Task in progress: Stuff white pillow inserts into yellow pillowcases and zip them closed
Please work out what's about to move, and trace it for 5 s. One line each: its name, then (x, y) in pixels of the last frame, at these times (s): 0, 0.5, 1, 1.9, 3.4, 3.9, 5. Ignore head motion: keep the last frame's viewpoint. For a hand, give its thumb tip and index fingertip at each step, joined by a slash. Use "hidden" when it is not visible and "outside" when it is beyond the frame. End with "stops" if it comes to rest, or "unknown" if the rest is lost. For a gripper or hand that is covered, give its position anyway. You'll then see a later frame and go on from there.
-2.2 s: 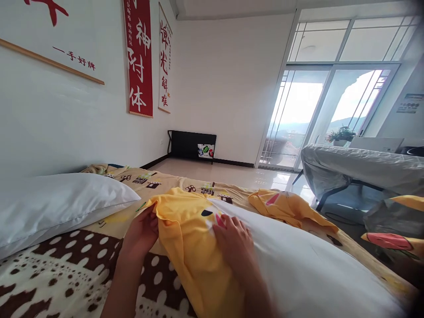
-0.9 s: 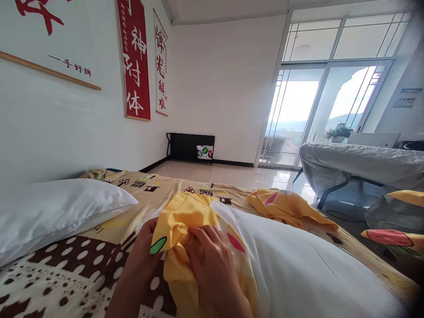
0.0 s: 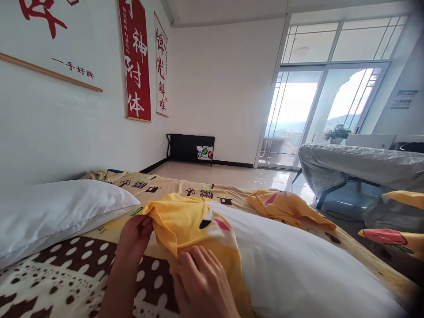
yellow cartoon pillowcase: (195, 234) (196, 243) (184, 253) (187, 253) (181, 289) (176, 287) (179, 280)
left hand: (152, 211)/(145, 218) (146, 214)/(138, 220) (142, 211)/(133, 216) (136, 216)/(126, 222) (150, 219)/(150, 229) (153, 231)/(144, 238) (137, 216)/(135, 219)
right hand: (182, 274)/(179, 270) (201, 298)/(193, 291) outside unknown

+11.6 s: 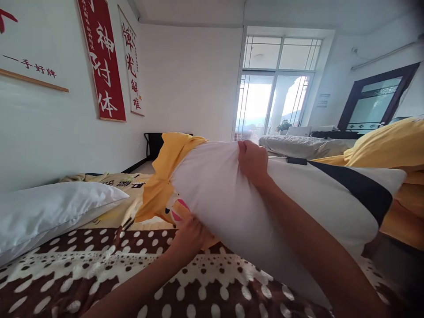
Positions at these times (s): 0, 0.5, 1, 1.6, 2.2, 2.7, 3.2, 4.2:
yellow cartoon pillowcase: (164, 177) (157, 197) (160, 200) (152, 202) (159, 205) (168, 203) (178, 200) (190, 212)
white pillow insert with black patch: (275, 208) (274, 190) (255, 206) (268, 215) (270, 215) (278, 216) (277, 219) (285, 228)
left hand: (204, 234)/(203, 231) (238, 239)/(240, 234) (210, 231)/(216, 222) (190, 180)/(192, 181) (192, 173)/(193, 176) unknown
right hand: (240, 142)/(239, 152) (215, 145)/(217, 158) (232, 185)/(237, 193) (216, 201)/(209, 181) (213, 206)/(203, 191) (214, 213)/(203, 198) (216, 199)/(210, 194) (199, 177)/(206, 191)

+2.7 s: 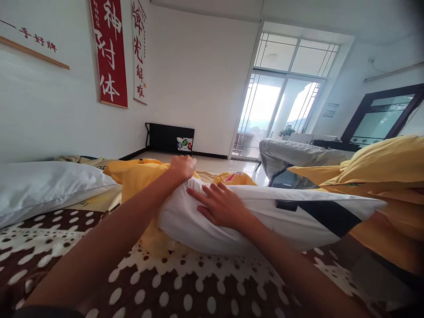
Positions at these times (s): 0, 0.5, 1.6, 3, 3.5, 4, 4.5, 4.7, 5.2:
yellow cartoon pillowcase: (153, 192) (163, 191) (172, 203) (178, 193) (172, 196) (174, 199) (176, 196) (176, 193) (166, 193)
white pillow insert with black patch: (258, 216) (259, 220) (264, 228) stops
right hand: (198, 207)/(189, 191) (204, 194)/(199, 188) (187, 169)/(194, 185) (217, 155)/(220, 160) (210, 167)/(224, 171) (203, 170)/(209, 179) (230, 159)/(228, 166) (225, 161)/(225, 167) (166, 179)/(165, 181)

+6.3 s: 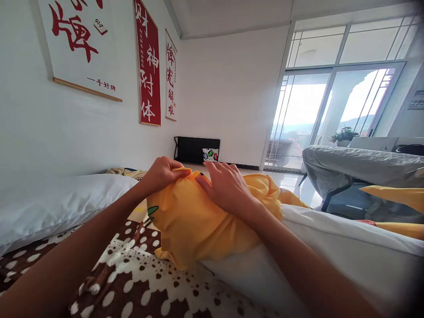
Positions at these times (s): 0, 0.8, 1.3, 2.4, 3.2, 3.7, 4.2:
yellow cartoon pillowcase: (202, 216) (207, 208) (207, 209) (208, 212) (205, 221) stops
left hand: (192, 172)/(176, 180) (171, 163)/(163, 165) (182, 187)/(186, 180) (169, 182)/(171, 182) unknown
right hand: (200, 176)/(204, 177) (230, 169)/(230, 177) (226, 172)/(223, 177) (216, 192)/(220, 198) (196, 179)/(201, 189) (207, 179)/(211, 189) (205, 180)/(208, 188)

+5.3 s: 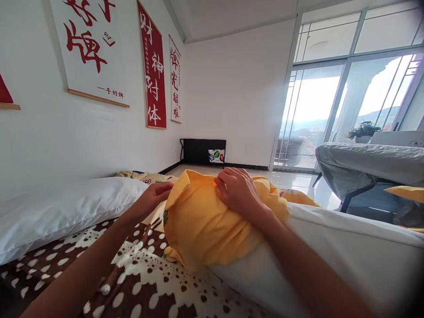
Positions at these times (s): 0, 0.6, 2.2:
yellow cartoon pillowcase: (215, 216) (213, 215) (208, 211)
left hand: (176, 193)/(179, 190) (182, 190)/(180, 190) (172, 169)/(169, 174)
right hand: (217, 178)/(219, 186) (217, 178)/(221, 187) (229, 182)/(239, 191)

